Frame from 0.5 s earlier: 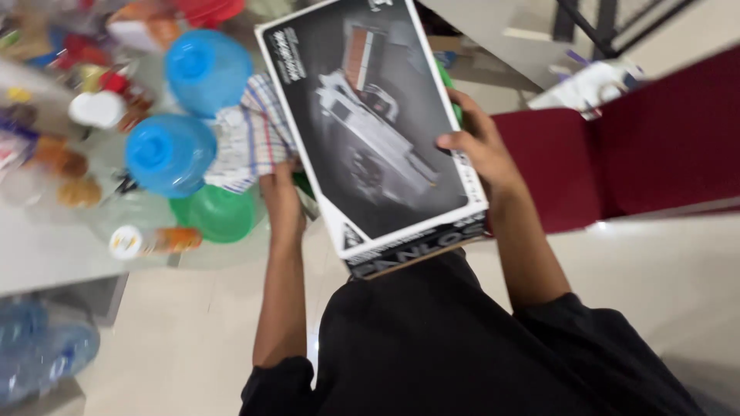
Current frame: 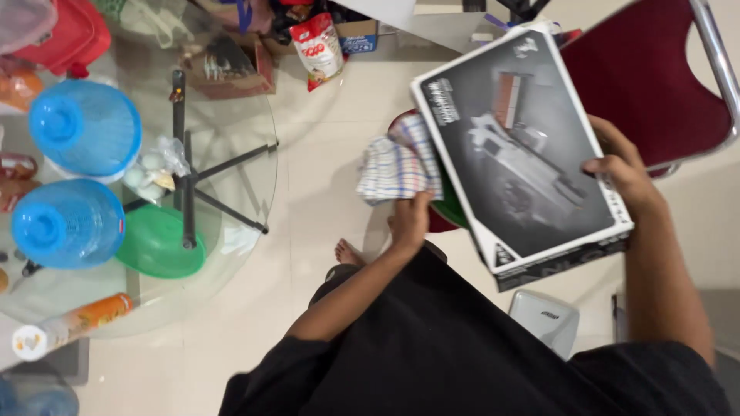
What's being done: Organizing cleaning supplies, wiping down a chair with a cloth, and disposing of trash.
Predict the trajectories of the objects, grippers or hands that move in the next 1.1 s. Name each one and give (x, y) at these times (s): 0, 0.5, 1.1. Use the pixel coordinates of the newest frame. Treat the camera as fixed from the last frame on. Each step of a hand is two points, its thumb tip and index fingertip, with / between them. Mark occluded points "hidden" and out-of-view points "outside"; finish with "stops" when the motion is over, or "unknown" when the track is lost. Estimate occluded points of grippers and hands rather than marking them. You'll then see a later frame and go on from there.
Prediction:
black toy pistol box: (523, 156) (595, 127) (590, 122)
checkered cloth: (399, 164) (485, 149) (407, 167)
gray trash bin with green rim: (449, 206) (532, 193) (504, 160)
left hand: (426, 191)/(430, 195) (511, 183)/(506, 181) (410, 196)/(410, 178)
right hand: (591, 170)/(579, 122) (660, 128)/(636, 96) (609, 95)/(611, 85)

